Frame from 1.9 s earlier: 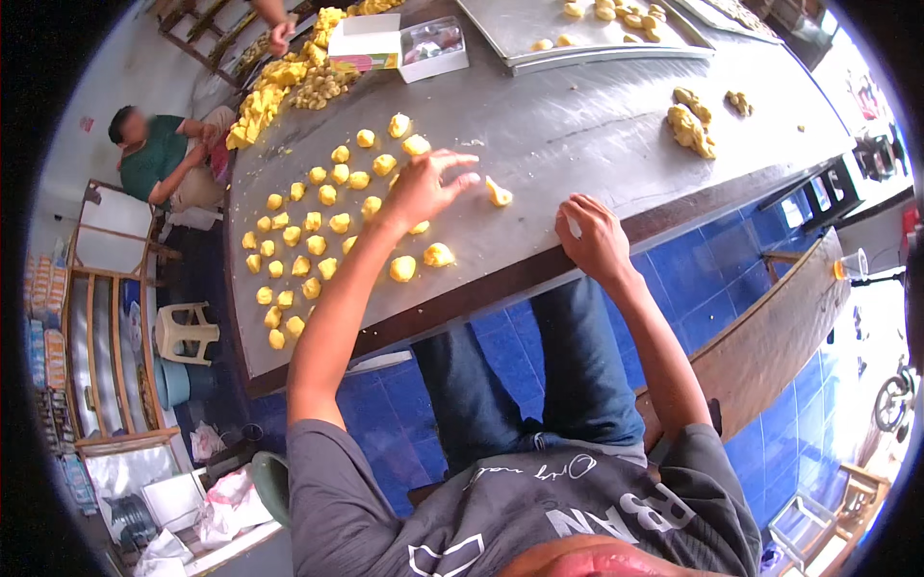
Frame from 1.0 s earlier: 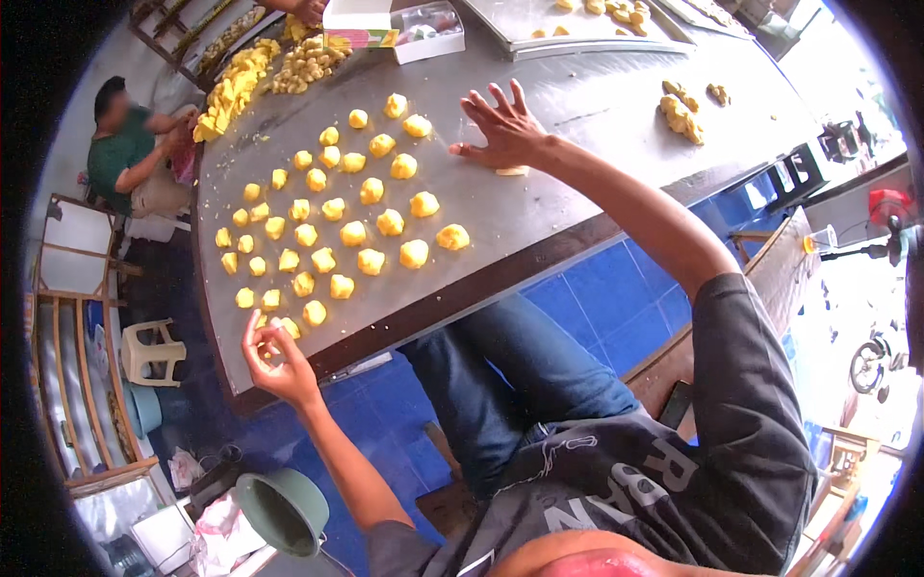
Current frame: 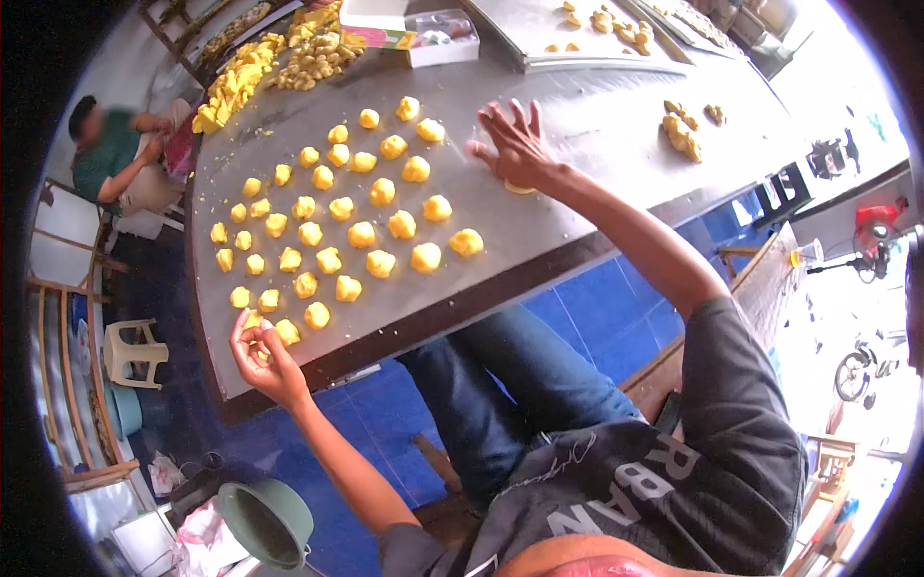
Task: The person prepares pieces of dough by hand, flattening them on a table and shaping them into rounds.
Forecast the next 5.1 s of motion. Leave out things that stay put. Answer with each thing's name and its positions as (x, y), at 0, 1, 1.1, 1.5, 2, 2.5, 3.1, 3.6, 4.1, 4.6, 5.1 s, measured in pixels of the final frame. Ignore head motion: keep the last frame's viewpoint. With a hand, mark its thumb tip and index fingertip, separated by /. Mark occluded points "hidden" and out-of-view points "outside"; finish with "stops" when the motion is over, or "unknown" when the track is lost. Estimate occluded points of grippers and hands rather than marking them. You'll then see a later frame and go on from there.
pale dough piece: (520, 188) (520, 192) (525, 180) (507, 172) (543, 153) (460, 309) (449, 255) (432, 291) (436, 299) (429, 296) (433, 311)
yellow filling ball: (466, 242) (466, 242) (466, 242) (466, 242) (466, 242) (466, 242) (466, 242) (466, 242) (466, 242) (443, 285) (429, 304)
left hand: (269, 326)/(253, 314) (266, 329)/(251, 317) (267, 331)/(252, 317) (261, 334)/(249, 320) (324, 342)/(320, 340) (496, 305)/(477, 312) (469, 272)/(458, 287) (472, 279)/(460, 280) (476, 274)/(454, 285) (457, 270)/(436, 273) (466, 281)/(449, 289)
right hand: (465, 151)/(481, 107) (479, 156)/(493, 113) (487, 132)/(504, 100) (505, 199)/(515, 194) (546, 148)/(540, 153) (481, 352)/(465, 349) (471, 238)/(455, 234) (462, 378)/(433, 337) (472, 271)/(461, 215) (465, 299)/(443, 267) (437, 310)/(434, 249)

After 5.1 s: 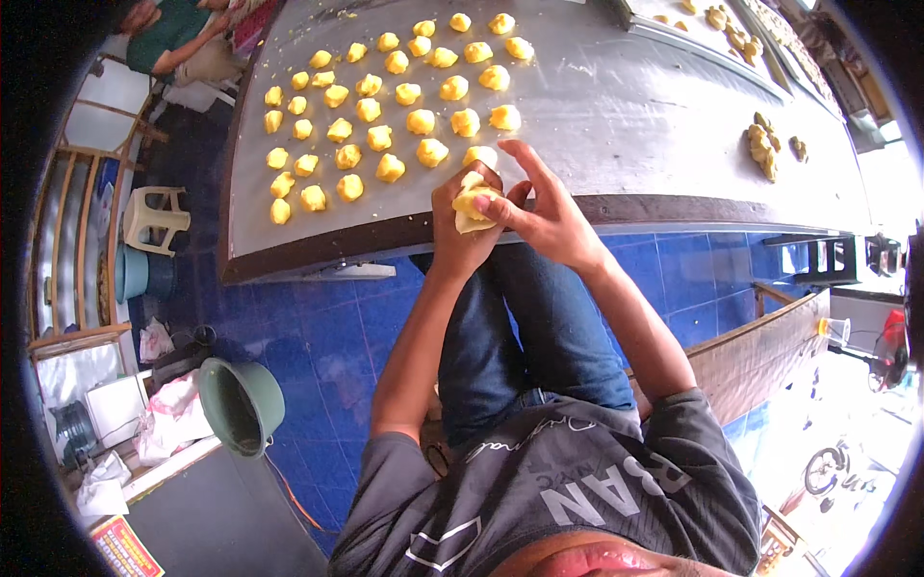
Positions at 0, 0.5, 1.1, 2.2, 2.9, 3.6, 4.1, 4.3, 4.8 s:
pale dough piece: (472, 211) (476, 214) (474, 220) (469, 231) (470, 222) (473, 215) (470, 219) (470, 217) (476, 212)
yellow filling ball: (471, 201) (482, 201) (481, 203) (473, 223) (475, 214) (476, 212) stops
left hand: (515, 193)/(495, 195) (517, 191)/(500, 191) (510, 197)/(489, 196) (509, 201)/(483, 200) (506, 201)/(484, 203) (518, 207)/(495, 206) stops
right hand: (479, 204)/(493, 148) (476, 210)/(494, 143) (470, 216)/(491, 155) (485, 217)/(505, 160) (467, 232)/(483, 141) (493, 246)/(476, 145) (478, 223)/(468, 137) (480, 218)/(474, 128) (499, 216)/(477, 126)

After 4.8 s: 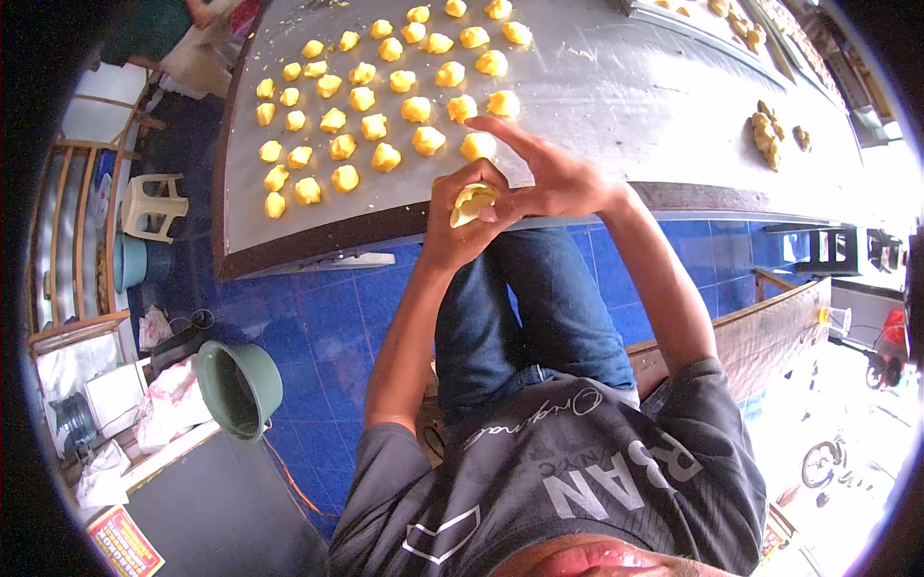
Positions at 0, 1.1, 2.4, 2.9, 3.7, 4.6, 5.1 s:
pale dough piece: (471, 205) (475, 214) (478, 219) (473, 213) (478, 205) (475, 187) (527, 161)
left hand: (519, 205)/(500, 200) (527, 208)/(507, 186) (520, 202)/(495, 202) (518, 200)/(482, 182) (524, 206)/(492, 197) (454, 171)/(497, 137) (491, 143)/(533, 130)
right hand: (494, 210)/(471, 118) (474, 245)/(466, 199) (487, 211)/(509, 151) (483, 210)/(507, 165) (475, 217)/(500, 136) (496, 235)/(489, 157) (513, 200)/(515, 154)

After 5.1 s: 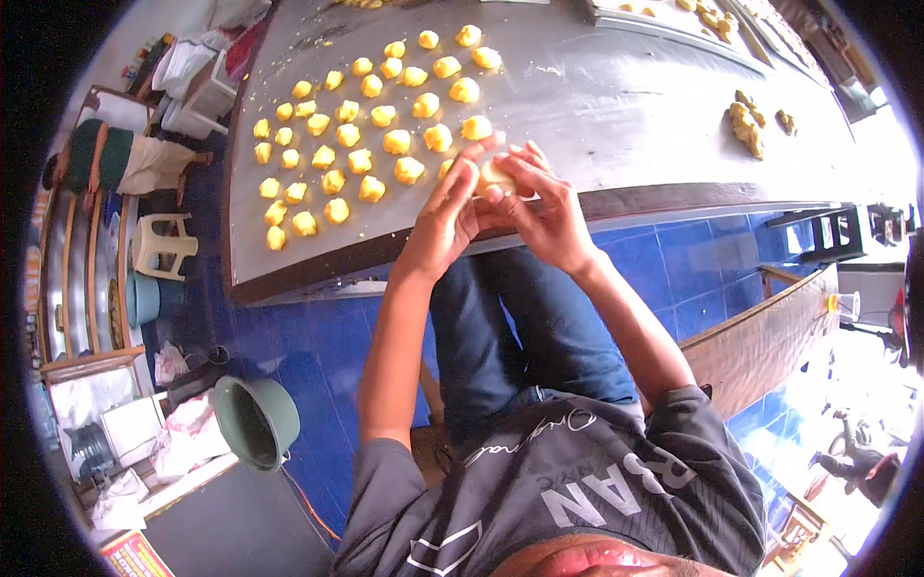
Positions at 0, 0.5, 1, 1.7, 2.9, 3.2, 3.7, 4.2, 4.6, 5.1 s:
pale dough piece: (494, 177) (536, 153) hidden hidden (531, 160) (536, 156) (530, 155) (528, 148) stops
left hand: (451, 163)/(496, 147) (546, 172)/(540, 141) (543, 169)/(551, 156) (583, 172)/(564, 118) (591, 111)/(562, 51) (568, 124)/(561, 82) (542, 177)/(544, 148) (541, 166)/(539, 144) (550, 166)/(545, 134) (546, 163)/(545, 134)
right hand: (484, 215)/(481, 172) (582, 159)/(631, 110) (620, 152)/(650, 119) (621, 146)/(643, 116) (617, 147)/(638, 122) (616, 150)/(636, 127) (615, 153)/(630, 126) (618, 154)/(629, 132) stops

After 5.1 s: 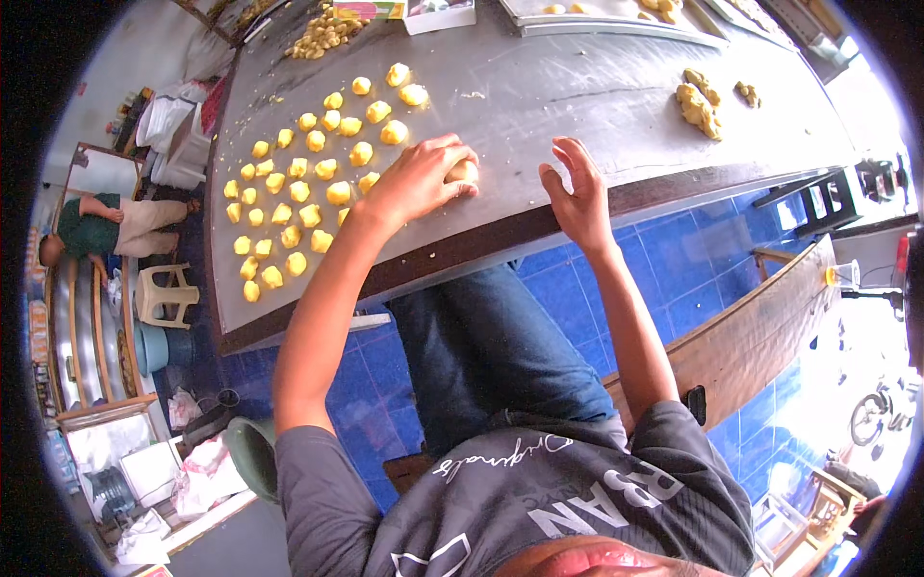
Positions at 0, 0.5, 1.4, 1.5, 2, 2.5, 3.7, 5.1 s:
pale dough piece: (462, 173) (460, 175) (465, 180) (462, 182) (468, 153) (471, 156) hidden (527, 2)
left hand: (478, 189)/(475, 160) (472, 190)/(476, 153) (475, 185)/(485, 163) (469, 189)/(480, 169) (476, 171)/(483, 147) (484, 170)/(488, 148) outside (337, 32)/(327, 31)
right hand: (547, 167)/(555, 142) (548, 167)/(554, 143) (549, 168)/(555, 145) (549, 168)/(554, 145) (548, 167)/(553, 146) (550, 168)/(557, 150) (541, 184)/(545, 161) (565, 187)/(561, 176)

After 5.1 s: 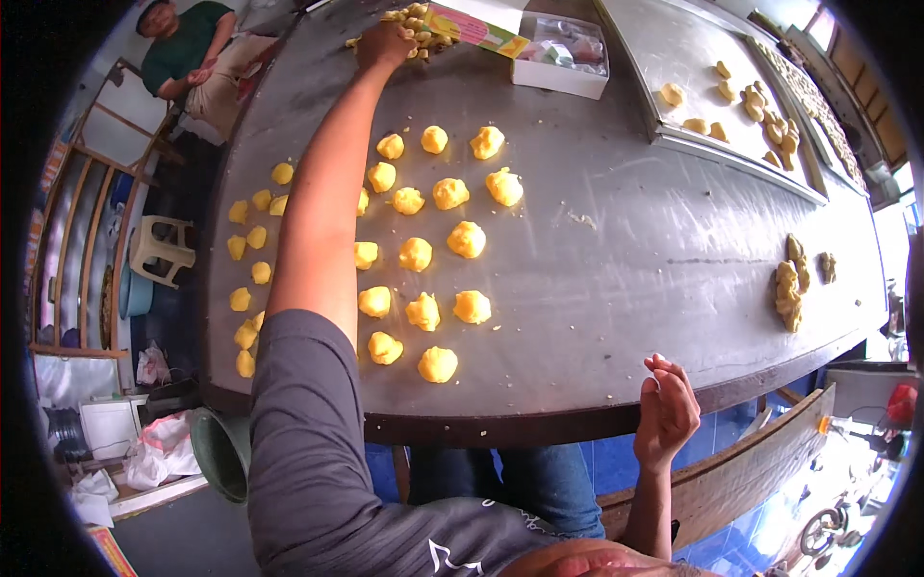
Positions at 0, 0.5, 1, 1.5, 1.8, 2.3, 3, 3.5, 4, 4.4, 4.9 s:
pale dough piece: hidden (417, 73) (568, 354) (563, 293) (561, 291) (561, 291) (561, 291) (561, 291) (556, 294) (478, 421) (432, 418)
left hand: (406, 39)/(394, 34) (398, 71)/(405, 63) (460, 325)/(485, 286) (235, 377)/(221, 362) (235, 377)/(219, 363) (236, 371)/(220, 357) (243, 369)/(223, 353) (242, 370)/(224, 353) (242, 377)/(229, 362) (430, 391)/(422, 387) (479, 396)/(453, 378)
right hand: (645, 384)/(649, 375) (647, 381)/(650, 368) (653, 297)/(678, 263) (499, 231)/(543, 161) (505, 224)/(549, 155) (512, 215)/(555, 148) (508, 243)/(548, 172) (535, 214)/(550, 177) (566, 279)/(554, 255) (504, 390)/(479, 347) (460, 433)/(411, 399)

